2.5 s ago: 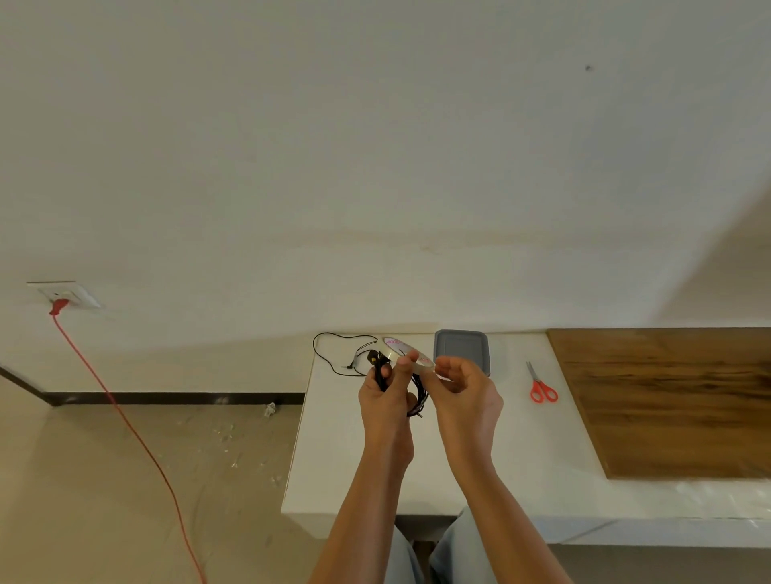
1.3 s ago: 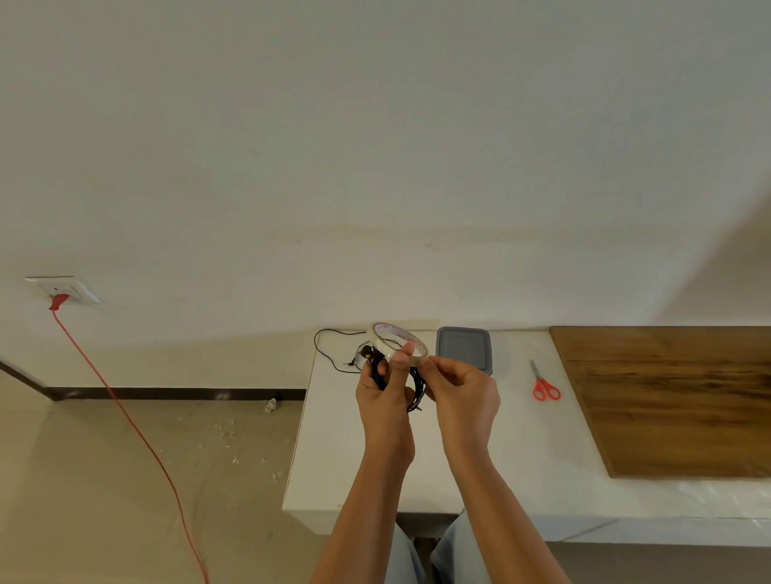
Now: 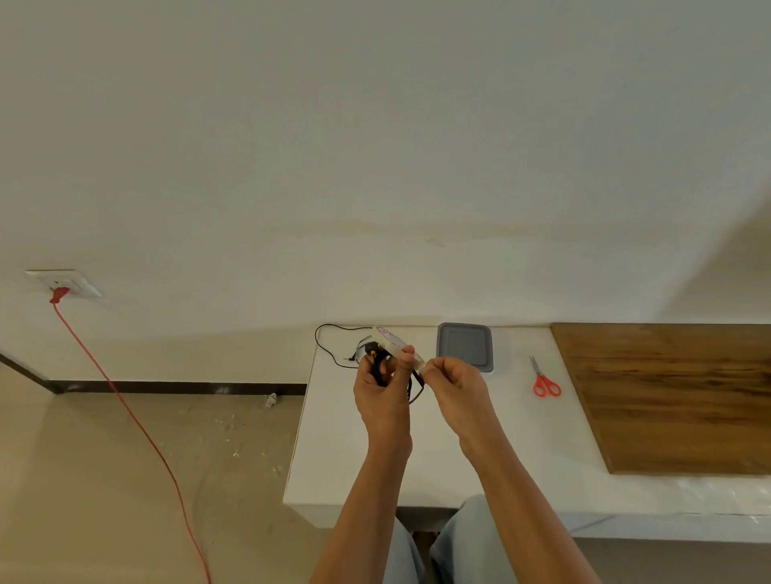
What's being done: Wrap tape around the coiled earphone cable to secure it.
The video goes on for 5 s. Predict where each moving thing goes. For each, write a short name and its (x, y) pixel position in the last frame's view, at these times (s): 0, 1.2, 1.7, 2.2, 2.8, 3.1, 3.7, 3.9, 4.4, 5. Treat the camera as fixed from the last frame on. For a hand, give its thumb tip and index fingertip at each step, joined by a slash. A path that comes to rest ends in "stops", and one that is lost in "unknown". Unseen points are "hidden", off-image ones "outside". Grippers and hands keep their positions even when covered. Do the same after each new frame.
black coiled earphones: (395, 373) (394, 397) (392, 429) (394, 435) (392, 428) (395, 418) (396, 417) (390, 413) (395, 428) (389, 421)
roll of clear tape: (399, 348) (435, 365) (426, 413) (419, 425) (423, 390) (426, 383) (425, 376) (407, 387) (424, 433) (428, 440)
left hand: (411, 349)/(400, 349) (416, 367)/(402, 390) (413, 412)/(398, 423) (420, 427)/(400, 431) (419, 423)/(396, 424) (421, 413)/(396, 411) (415, 410)/(391, 404) (408, 404)/(383, 403) (412, 415)/(407, 417) (407, 424)/(390, 424)
right hand: (421, 359)/(420, 379) (421, 377)/(411, 375) (416, 418)/(414, 425) (426, 411)/(423, 419) (416, 395)/(412, 393) (421, 387)/(417, 384) (421, 398)/(408, 378) (428, 399)/(415, 393) (434, 452)/(426, 444) (420, 467)/(421, 462)

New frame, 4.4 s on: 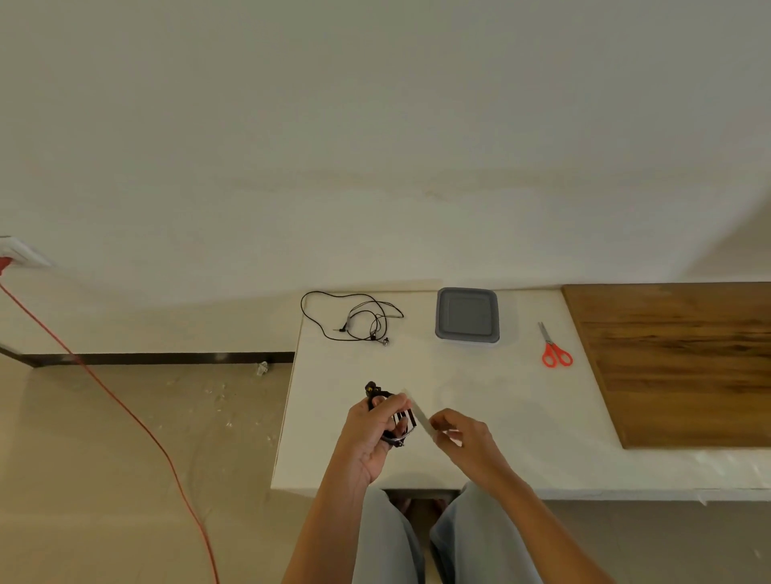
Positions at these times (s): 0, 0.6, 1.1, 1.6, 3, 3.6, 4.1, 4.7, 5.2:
black coiled earphones: (390, 415) (383, 404) (381, 423) (379, 421) (382, 395) stops
roll of clear tape: (423, 420) (427, 426) (414, 478) (416, 465) (407, 438) stops
red-handled scissors: (552, 348) (552, 348) (552, 348) (552, 348) (525, 374) (490, 398) (485, 419) (475, 415) (427, 452)
left hand: (409, 400)/(403, 402) (404, 407)/(385, 408) (399, 435)/(379, 425) (400, 428)/(377, 420) (400, 401)/(381, 391) stops
right hand: (435, 435)/(425, 427) (419, 449)/(420, 444) (411, 491)/(403, 489) (428, 487)/(422, 486) (520, 379)/(533, 376) (487, 406)/(495, 411) (492, 422)/(500, 426) (473, 428)/(470, 436) (422, 449)/(415, 466)

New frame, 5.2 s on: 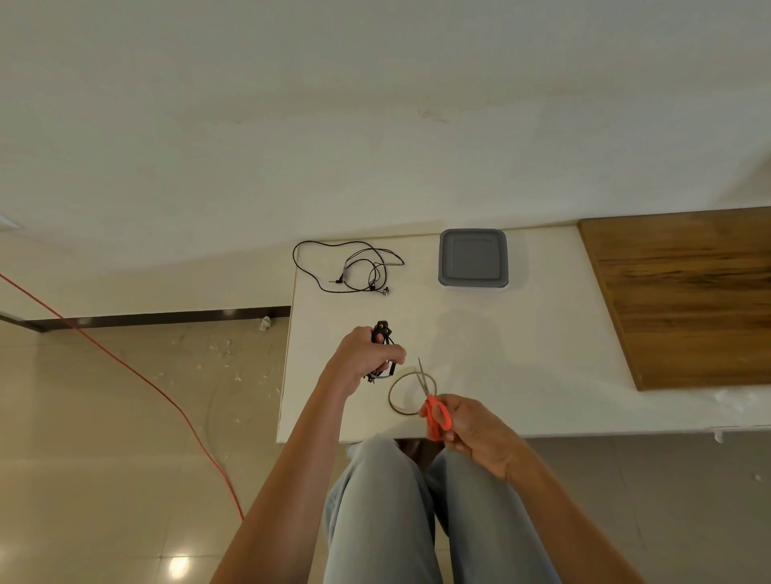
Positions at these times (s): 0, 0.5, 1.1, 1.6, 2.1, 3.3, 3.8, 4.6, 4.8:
black coiled earphones: (383, 350) (381, 351) (373, 349) (370, 352) (365, 344) (361, 341) (372, 348) (379, 343) (377, 342)
red-handled scissors: (432, 406) (416, 389) (399, 370) (396, 374) (418, 363) hidden (424, 389) stops
left hand: (405, 358)/(382, 343) (402, 360)/(380, 345) (393, 356)/(373, 343) (391, 358)/(371, 347) (386, 346)/(363, 339) (388, 341)/(360, 340) (399, 344)/(367, 348) (367, 330)/(375, 335) (363, 323)/(376, 326)
right hand: (427, 403)/(420, 420) (413, 383)/(402, 409) (404, 372)/(388, 389) (404, 376)/(390, 389) (420, 369)/(431, 376) (394, 323)/(392, 327) (408, 307)/(396, 331) (423, 306)/(410, 311) (429, 314)/(418, 304)

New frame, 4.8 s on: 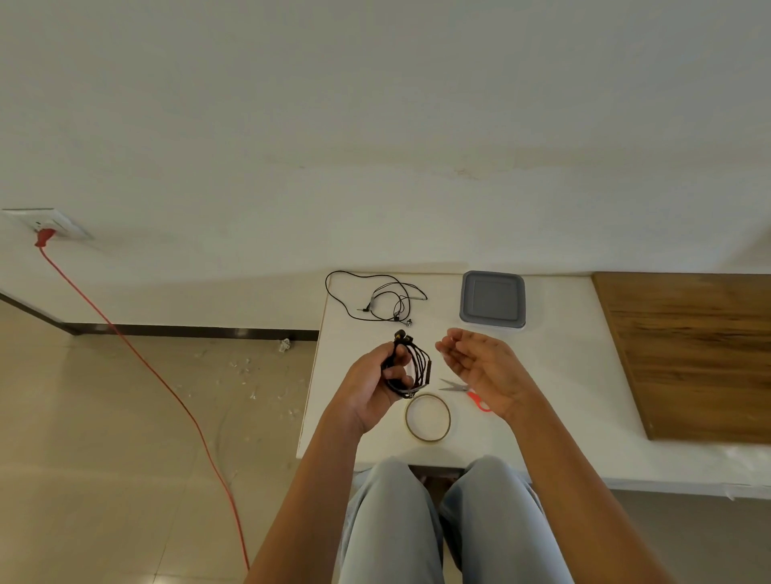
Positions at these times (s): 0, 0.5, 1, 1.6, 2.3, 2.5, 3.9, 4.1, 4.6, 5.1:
left hand: (394, 347)/(406, 350) (403, 338)/(427, 357) (405, 346)/(408, 371) (397, 350)/(403, 370) (411, 346)/(434, 345) (413, 345)/(434, 346) (394, 342)/(409, 352) (398, 344)/(416, 350) (406, 350)/(428, 344) (421, 353)/(432, 345)
right hand: (454, 344)/(446, 334) (415, 338)/(414, 351) (408, 351)/(412, 366) (408, 354)/(408, 369) (418, 349)/(416, 364) (417, 347)/(416, 363) (404, 354)/(401, 344) (404, 350)/(404, 347) (409, 351)/(419, 359) (415, 355)/(411, 362)

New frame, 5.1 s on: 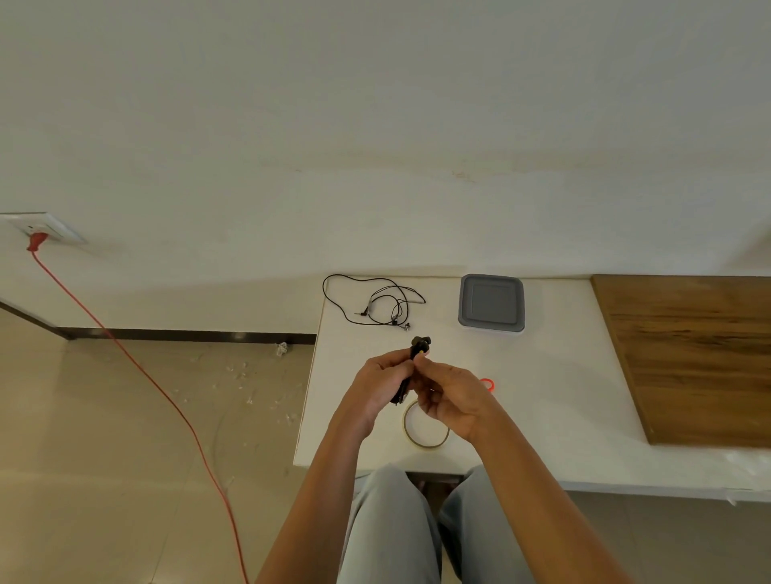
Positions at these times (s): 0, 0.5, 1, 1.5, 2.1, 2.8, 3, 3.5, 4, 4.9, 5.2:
black coiled earphones: (408, 370) (407, 377) (418, 383) (420, 379) (423, 380) (410, 374) (411, 375) (410, 370) stops
left hand: (420, 359)/(431, 351) (420, 364)/(417, 370) (408, 367)/(405, 369) (409, 361)/(390, 364) (410, 360)/(380, 359) (391, 349)/(388, 352) (382, 355)/(389, 354) (413, 364)/(394, 356) (405, 362)/(393, 350) (414, 371)/(401, 363) (408, 366)/(406, 357)

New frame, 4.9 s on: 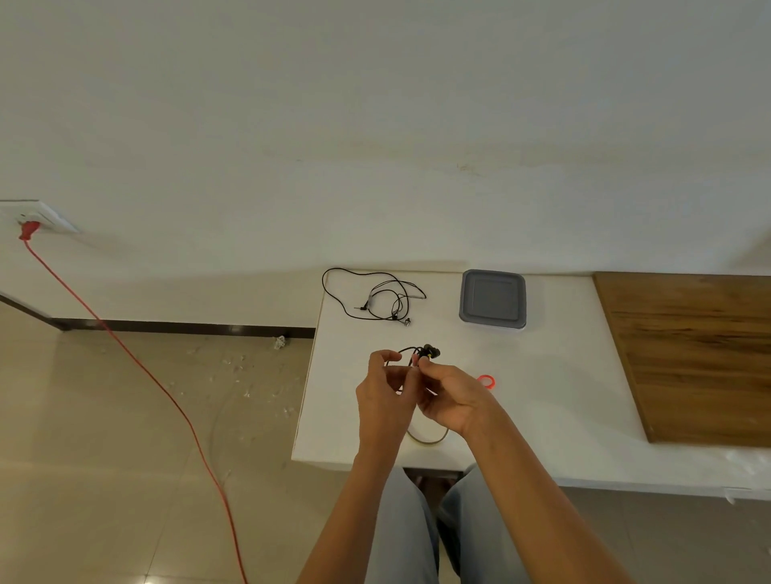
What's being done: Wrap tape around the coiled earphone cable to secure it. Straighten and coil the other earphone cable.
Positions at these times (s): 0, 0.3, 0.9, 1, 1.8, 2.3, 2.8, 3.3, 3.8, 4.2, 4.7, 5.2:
black coiled earphones: (417, 367) (416, 365) (418, 372) (413, 367) (381, 385) stops
thin black earphone cable: (377, 296) (377, 296) (377, 296) (377, 296) (377, 296) (377, 296) (373, 296) (400, 291) (409, 316) (433, 314) (417, 323) (438, 314)
left hand: (415, 367)/(402, 359) (409, 361)/(407, 353) (404, 363)/(406, 362) (396, 362)/(401, 361) (367, 376)/(362, 376) (353, 374)/(351, 371) (363, 359)/(359, 348) (379, 289)/(392, 293) (387, 284)/(400, 309) (388, 298)/(393, 341) (403, 306)/(419, 333) (381, 342)/(397, 371)
right hand: (415, 362)/(407, 362) (413, 359)/(409, 360) (410, 358)/(420, 359) (411, 351)/(428, 348) (389, 380)/(396, 369) (417, 344)/(410, 336) (387, 322)/(387, 321) (424, 271)/(413, 274) (443, 292)/(418, 255) (501, 242)/(471, 238) (415, 298)/(416, 324) (497, 218)/(482, 217)

